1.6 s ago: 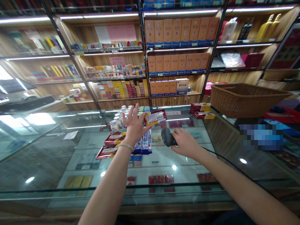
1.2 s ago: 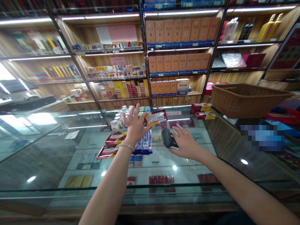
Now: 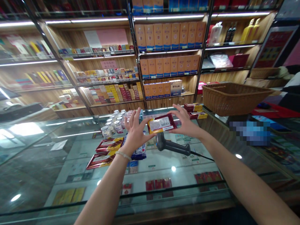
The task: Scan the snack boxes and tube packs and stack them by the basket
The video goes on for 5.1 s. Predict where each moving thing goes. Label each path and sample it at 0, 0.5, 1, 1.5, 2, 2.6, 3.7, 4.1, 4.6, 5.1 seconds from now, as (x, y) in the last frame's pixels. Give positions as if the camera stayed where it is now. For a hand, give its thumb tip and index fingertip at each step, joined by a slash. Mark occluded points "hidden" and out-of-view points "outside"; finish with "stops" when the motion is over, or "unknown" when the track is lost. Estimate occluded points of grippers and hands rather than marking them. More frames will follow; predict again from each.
red and yellow chocolate pack: (162, 124) (163, 127) (167, 123) (162, 125) (162, 124) (161, 123) (162, 121) (169, 119) (192, 118) (196, 117)
left hand: (155, 133)/(151, 120) (159, 136)/(156, 122) (153, 125)/(151, 119) (161, 128)/(158, 130) (152, 123)/(151, 127) (149, 123)/(150, 125) (153, 129)/(149, 116) (160, 128)/(155, 116) (184, 124)/(179, 114) (190, 124)/(185, 114)
right hand: (168, 132)/(167, 115) (163, 138)/(163, 118) (165, 129)/(165, 115) (161, 132)/(160, 120) (163, 132)/(166, 113) (170, 129)/(172, 117) (171, 127)/(172, 114) (177, 123)/(177, 111) (201, 122)/(199, 111) (205, 122)/(203, 112)

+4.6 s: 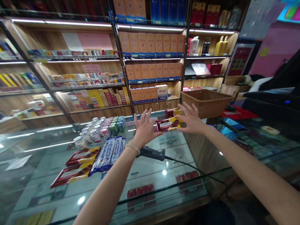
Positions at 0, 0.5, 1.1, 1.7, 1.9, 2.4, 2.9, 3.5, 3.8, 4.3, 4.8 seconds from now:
red and yellow chocolate pack: (169, 124) (174, 123) (177, 117) (177, 117) (177, 117) (177, 117) (176, 117) (176, 117) (176, 117) stops
left hand: (161, 131)/(157, 122) (168, 130)/(164, 121) (171, 125)/(169, 117) (173, 122)/(167, 116) (173, 122)/(168, 116) (172, 121)/(168, 118) (172, 120)/(169, 118) (172, 120)/(169, 117) (172, 120)/(168, 117) (175, 122)/(163, 110) (172, 120)/(163, 108)
right hand: (177, 128)/(175, 118) (182, 127)/(180, 118) (184, 121)/(182, 114) (183, 120)/(180, 113) (182, 120)/(180, 115) (183, 119)/(181, 117) (183, 118)/(182, 117) (183, 119)/(181, 116) (183, 119)/(181, 116) (180, 120)/(179, 111) (179, 118)/(178, 110)

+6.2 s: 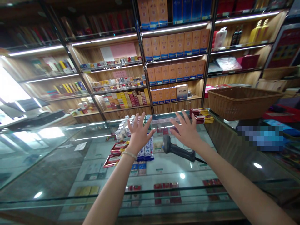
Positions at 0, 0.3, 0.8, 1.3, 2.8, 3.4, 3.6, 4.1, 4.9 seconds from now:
red and yellow chocolate pack: (120, 147) (120, 147) (120, 147) (120, 147) (124, 149) (123, 147) (124, 142) (138, 127) (167, 122)
left hand: (154, 130)/(151, 118) (153, 133)/(151, 123) (149, 132)/(147, 123) (129, 135)/(128, 126) (118, 153)/(116, 149) (117, 150)/(114, 146) (116, 146)/(114, 142) (134, 134)/(127, 127) (161, 127)/(154, 121)
right hand: (171, 129)/(170, 120) (172, 133)/(171, 125) (169, 136)/(169, 128) (154, 140)/(154, 130) (127, 154)/(134, 143) (126, 153)/(132, 142) (128, 148)/(132, 137) (144, 132)/(146, 121) (174, 127)/(174, 116)

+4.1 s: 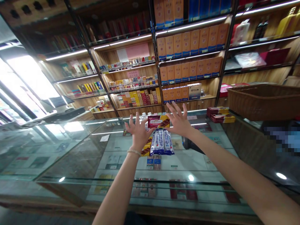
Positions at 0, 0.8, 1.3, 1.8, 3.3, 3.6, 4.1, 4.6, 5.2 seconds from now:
red and yellow chocolate pack: (158, 121) (188, 117) (189, 119) (189, 120) (192, 125) (187, 122) (189, 121) (182, 119) (181, 120)
left hand: (154, 127)/(147, 121) (180, 123)/(173, 116) (182, 126)/(178, 113) (182, 130)/(183, 117) (189, 133)/(187, 120) (188, 131)/(181, 115) (183, 130)/(178, 116) (176, 127)/(172, 115) (175, 128)/(172, 117)
right hand: (164, 126)/(166, 116) (193, 122)/(194, 112) (194, 125)/(194, 114) (194, 127)/(193, 116) (190, 133)/(188, 119) (193, 129)/(193, 117) (195, 127)/(196, 116) (193, 125)/(199, 108) (191, 149)/(192, 139)

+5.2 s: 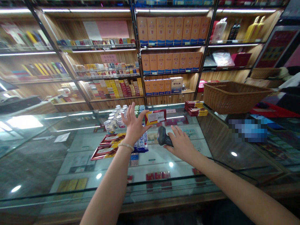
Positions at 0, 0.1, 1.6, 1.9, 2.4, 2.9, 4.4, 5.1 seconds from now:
red and yellow chocolate pack: (156, 117) (156, 117) (151, 114) (151, 114) (151, 114) (151, 114) (152, 114) (162, 118)
gray handheld barcode scanner: (171, 141) (171, 141) (178, 123) (178, 124) (174, 133) (172, 138) (173, 137) (175, 139)
left hand: (150, 125)/(147, 112) (150, 125)/(147, 112) (148, 122)/(141, 111) (148, 122)/(141, 111) (149, 122)/(142, 111) (149, 121)/(142, 111) (149, 123)/(143, 111) (159, 127)/(152, 114)
right hand: (165, 146)/(168, 135) (167, 145)/(168, 137) (174, 133)/(176, 133) (173, 133)/(171, 128) (174, 137)/(172, 130) (173, 142)/(171, 134) (169, 139)/(169, 123) (171, 124)/(170, 109)

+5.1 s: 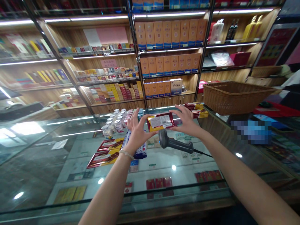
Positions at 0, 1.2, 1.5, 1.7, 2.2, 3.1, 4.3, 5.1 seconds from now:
red and yellow chocolate pack: (160, 122) (161, 127) (160, 124) (163, 128) (162, 128) (163, 122) (178, 108) (192, 100)
left hand: (158, 131)/(150, 118) (159, 134)/(156, 119) (160, 131)/(155, 116) (164, 136)/(159, 117) (166, 138)/(160, 120) (157, 131)/(150, 117) (173, 116)/(166, 105) (190, 105)/(181, 98)
right hand: (170, 128)/(169, 112) (166, 135)/(166, 118) (175, 122)/(173, 107) (166, 134)/(165, 116) (167, 134)/(165, 120) (173, 128)/(172, 115) (190, 112)/(189, 109) (203, 102)/(203, 100)

